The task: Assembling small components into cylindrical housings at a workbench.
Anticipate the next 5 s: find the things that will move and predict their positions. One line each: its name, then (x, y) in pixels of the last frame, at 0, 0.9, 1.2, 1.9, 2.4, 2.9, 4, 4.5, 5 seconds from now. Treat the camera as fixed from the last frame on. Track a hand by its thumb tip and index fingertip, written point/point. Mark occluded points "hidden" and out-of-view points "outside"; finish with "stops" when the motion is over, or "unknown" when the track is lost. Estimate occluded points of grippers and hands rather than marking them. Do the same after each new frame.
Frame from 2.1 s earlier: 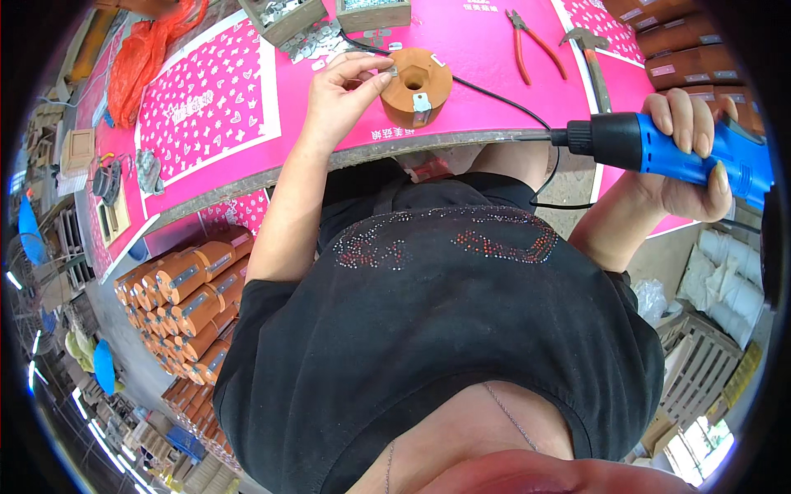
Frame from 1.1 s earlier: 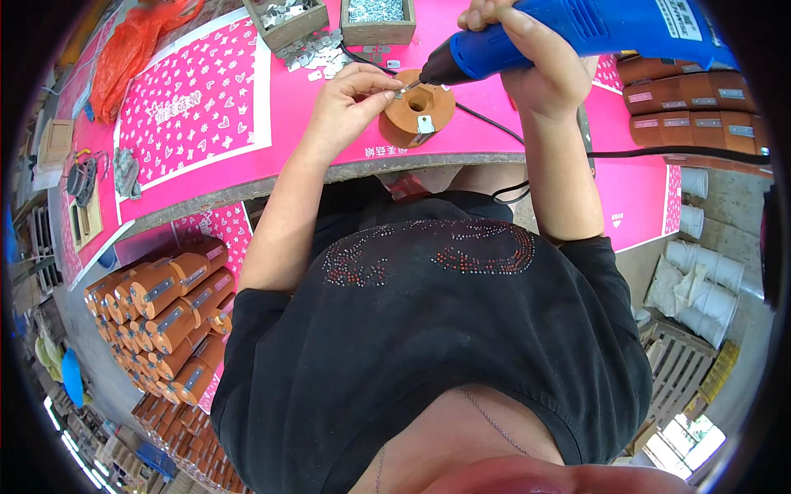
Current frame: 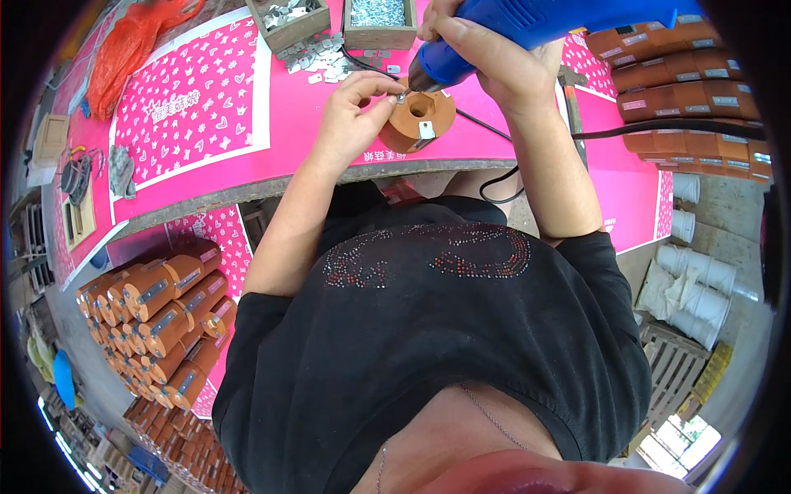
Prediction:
blue electric screwdriver: (525, 20) (502, 17) (495, 20) (478, 23) (437, 53) (623, 120) (622, 134) (633, 142) (637, 146)
left hand: (393, 100)/(399, 91) (409, 102)/(407, 88) (410, 104)/(408, 90) (411, 105)/(407, 92) (408, 106)/(402, 91) (423, 148)/(412, 116) (420, 134)/(433, 114) unknown
right hand: (434, 29)/outside (420, 22)/outside (415, 18)/outside (413, 36)/outside (419, 27)/outside (640, 131)/(653, 56) (648, 156)/(662, 77) (653, 164)/(671, 91) (656, 167)/(676, 94)

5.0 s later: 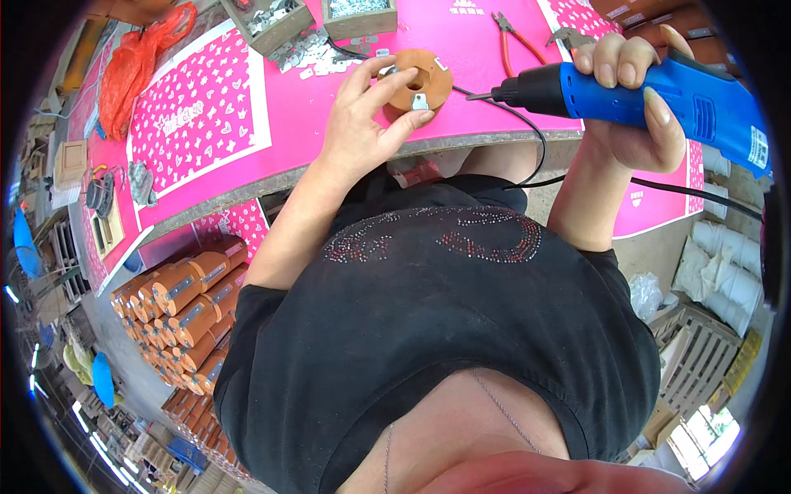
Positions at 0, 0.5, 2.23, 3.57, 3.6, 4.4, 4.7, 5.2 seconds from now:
blue electric screwdriver: (637, 99) (681, 138) (622, 62) (471, 27) (472, 27) (470, 20) (490, 20) (487, 18)
left hand: (422, 107)/(413, 77) outside (422, 92)/(418, 82) (413, 96)/(415, 88) (412, 97)/(415, 88) (420, 101)/(416, 94) stops
right hand: (664, 124)/(671, 29) (697, 170)/(723, 73) (584, 57)/outside (417, 27)/outside (416, 27)/outside (441, 24)/outside (420, 20)/outside (423, 30)/outside

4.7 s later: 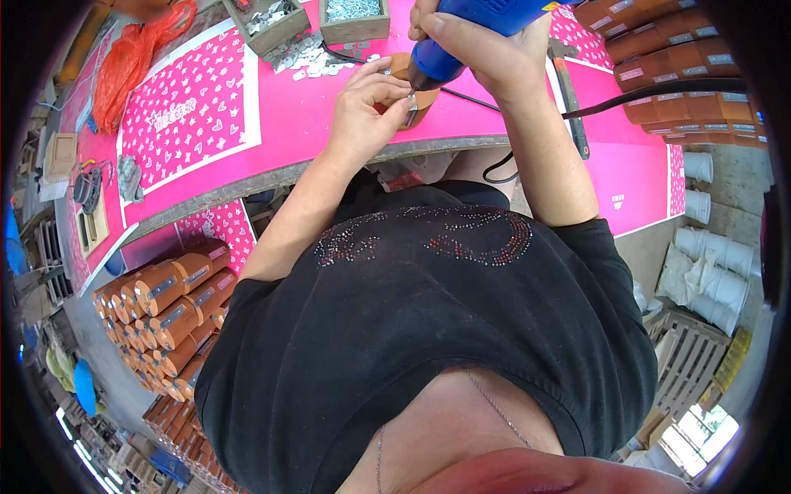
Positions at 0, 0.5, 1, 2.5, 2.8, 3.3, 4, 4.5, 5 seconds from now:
blue electric screwdriver: (476, 20) (473, 17) (461, 11) (649, 96) (650, 97) (654, 130) (675, 171) (663, 144) (615, 88)
brown wooden cylinder with metal tabs: (414, 94) (414, 94) (411, 92) (373, 77) (382, 85) stops
left hand: (407, 101)/(406, 96) (408, 101)/(405, 96) (409, 105)/(405, 96) (380, 108)/(376, 78) (391, 111)/(375, 89) (381, 84)/(367, 61) (354, 7)/(362, 5) outside (381, 91)/(380, 81)
right hand: (413, 18)/outside (416, 28)/outside (404, 29)/outside (657, 102)/(667, 37) (650, 105)/(661, 35) (670, 144)/(688, 73) (668, 181)/(699, 112) (667, 155)/(687, 74) (651, 100)/(644, 19)

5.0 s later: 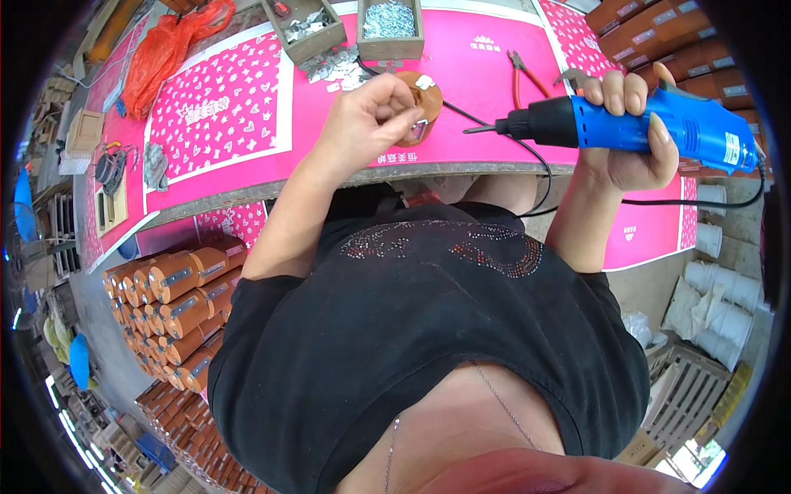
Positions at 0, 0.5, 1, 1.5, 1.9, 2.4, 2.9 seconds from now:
blue electric screwdriver: (630, 127) (616, 124) (617, 150) (604, 178) (601, 147) (608, 147) (613, 156)
left hand: (414, 112)/(414, 103) (429, 140)/(433, 131) (441, 160)/(444, 153) (443, 180)/(443, 179) (453, 191)/(451, 189) (458, 181)/(459, 182) (460, 196)/(459, 194)
right hand: (662, 140)/(662, 61) (642, 139)/(640, 52) (632, 181)/(660, 64) (611, 224)/(661, 103) (622, 179)/(612, 65) (633, 170)/(623, 62) (644, 183)/(642, 69)

